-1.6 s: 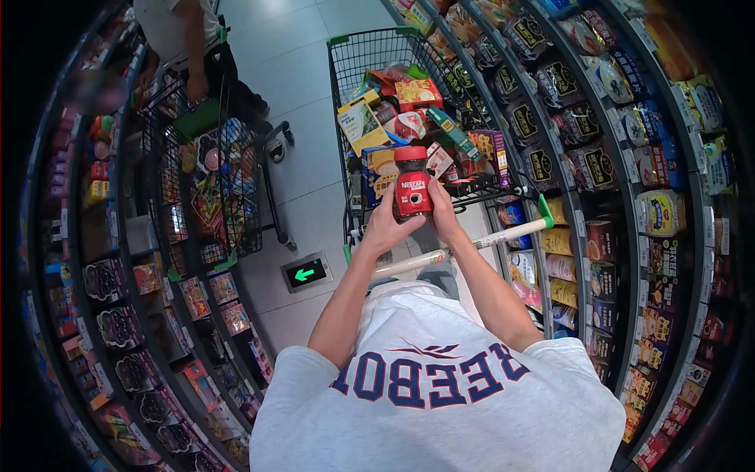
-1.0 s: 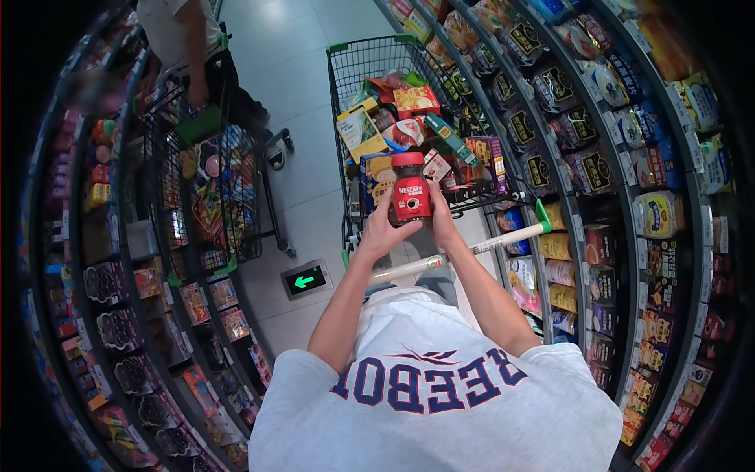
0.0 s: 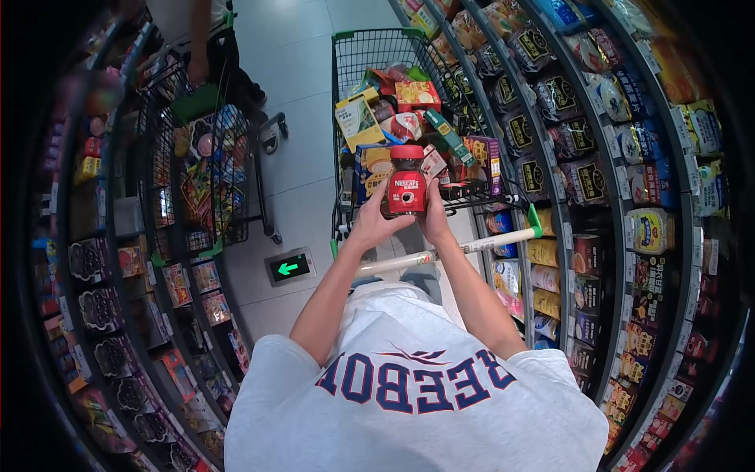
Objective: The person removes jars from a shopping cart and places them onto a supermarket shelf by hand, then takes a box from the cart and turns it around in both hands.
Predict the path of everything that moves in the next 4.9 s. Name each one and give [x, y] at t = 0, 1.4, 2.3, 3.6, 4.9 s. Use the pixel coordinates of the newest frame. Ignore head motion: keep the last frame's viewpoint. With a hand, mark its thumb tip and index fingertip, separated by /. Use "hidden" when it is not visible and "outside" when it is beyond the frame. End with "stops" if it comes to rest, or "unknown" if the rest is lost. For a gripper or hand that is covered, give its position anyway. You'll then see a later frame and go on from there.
larger red-lidded Nescafe coffee jar: [407, 182] [415, 195] [652, 289] [706, 313] [704, 315]
wire shopping cart with green trim: [415, 147] [415, 147] [425, 135] [427, 139] [426, 141]
left hand: [412, 220]/[388, 175] [409, 221]/[401, 182] [488, 274]/[499, 249] [490, 272]/[502, 247] [487, 266]/[497, 243]
right hand: [436, 176]/[410, 170] [407, 201]/[428, 178] [663, 295]/[673, 312] [707, 306]/[716, 328] [714, 292]/[724, 293]

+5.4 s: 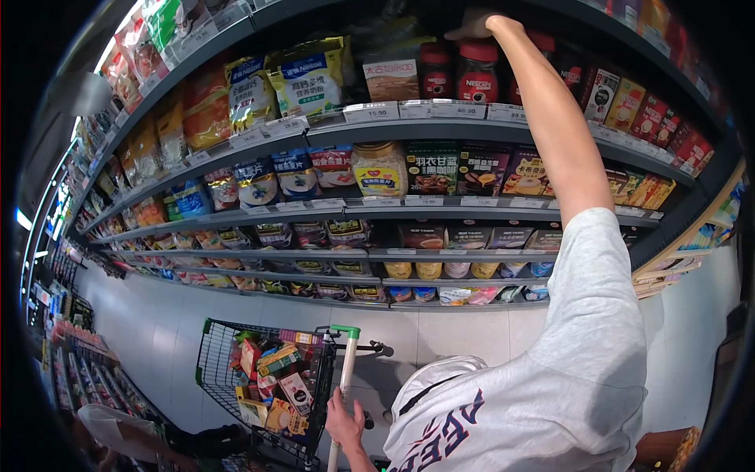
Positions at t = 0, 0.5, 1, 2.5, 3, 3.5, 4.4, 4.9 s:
left hand: [356, 403]/[337, 389] [357, 403]/[337, 389] [358, 404]/[337, 389] [358, 404]/[338, 389] [355, 403]/[337, 387] [345, 406]/[331, 395] [330, 414]/[327, 408] [335, 413]/[332, 409]
right hand: [449, 42]/[469, 20] [509, 52]/[520, 37] [503, 49]/[507, 31] [577, 63]/[561, 37] [533, 83]/[534, 78] [350, 330]/[348, 324] [305, 375]/[306, 368] [296, 390]/[296, 378]

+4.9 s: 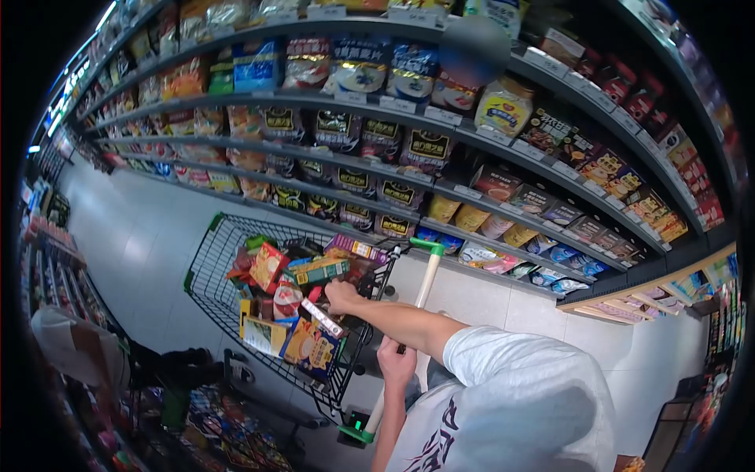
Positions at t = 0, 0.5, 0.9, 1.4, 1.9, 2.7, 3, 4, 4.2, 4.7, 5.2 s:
small red-lidded Nescafe coffee jar: hidden [377, 296] [389, 299] [355, 319] [333, 340] [352, 321] [358, 311] [362, 305] stops
left hand: [412, 337]/[407, 332] [382, 333]/[377, 323] [385, 320]/[379, 311] [357, 336]/[352, 324] [335, 356]/[329, 343] [373, 352]/[345, 340] outside/[523, 469] [373, 351]/[348, 342] [384, 345]/[352, 334] [386, 347]/[363, 334] [384, 349]/[363, 336]
right hand: [331, 311]/[333, 296] [376, 317]/[370, 286] [397, 302]/[389, 287] [368, 319]/[360, 297] [353, 353]/[343, 331] [354, 337]/[355, 301] [362, 322]/[364, 295] [368, 306]/[370, 289] [372, 303]/[369, 290] [378, 296]/[369, 289] [380, 295]/[370, 288]

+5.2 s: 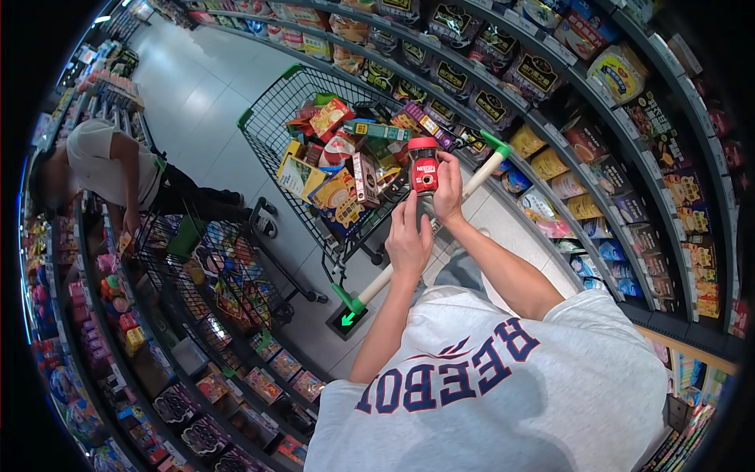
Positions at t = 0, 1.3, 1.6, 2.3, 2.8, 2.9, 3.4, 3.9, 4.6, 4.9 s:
small red-lidded Nescafe coffee jar: [423, 165] [422, 163] [421, 163] [420, 164] [420, 164] [420, 164] [420, 163] [420, 162] [481, 163] [604, 137]
left hand: [424, 218]/[411, 192] [414, 216]/[406, 206] [413, 217]/[404, 204] [417, 218]/[404, 190] [417, 218]/[405, 190] [417, 218]/[405, 189] [417, 218]/[405, 190] [416, 217]/[407, 188] [429, 217]/[414, 194] [429, 217]/[413, 196]
right hand: [444, 162]/[436, 155] [437, 159]/[433, 153] [436, 160]/[432, 154] [436, 160]/[431, 154] [437, 159]/[431, 154] [436, 159]/[431, 154] [437, 159]/[431, 154] [415, 167]/[428, 152] [481, 163]/[488, 142] [611, 134]/[617, 128]

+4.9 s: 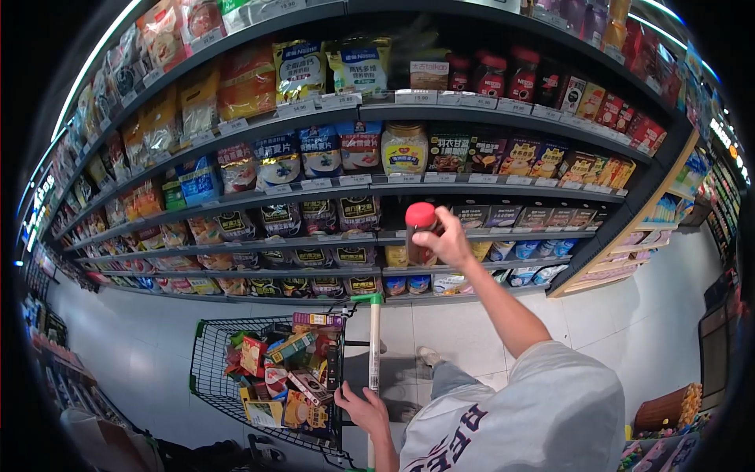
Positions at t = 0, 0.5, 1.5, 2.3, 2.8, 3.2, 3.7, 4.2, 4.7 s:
small red-lidded Nescafe coffee jar: [420, 232] [472, 68] [461, 73] [460, 80] stops
right hand: [415, 238]/[419, 221] [468, 64]/[491, 50] [456, 77]/[473, 67] [447, 58]/[459, 44] [450, 59]/[459, 50] [443, 51]/[455, 43] [445, 57]/[451, 43] [443, 59]/[452, 45] [456, 72]/[466, 59]

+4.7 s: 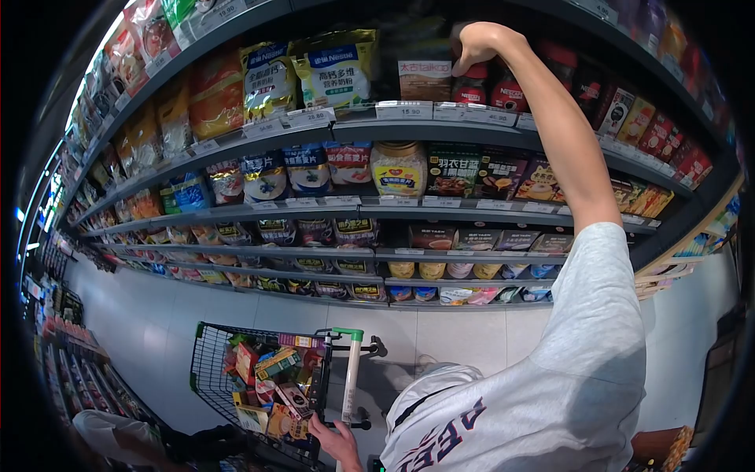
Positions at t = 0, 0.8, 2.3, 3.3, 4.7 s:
wire shopping cart with green trim: [267, 382] [265, 387] [250, 408] [227, 374] [218, 346]
left hand: [335, 423]/[314, 415] [332, 419]/[311, 412] [312, 440]/[304, 442] [278, 408]/[275, 416] [256, 380]/[253, 391]
right hand: [458, 77]/[475, 57] [400, 72]/[409, 63] [300, 396]/[297, 383] [275, 366]/[280, 350] [262, 328]/[259, 327]

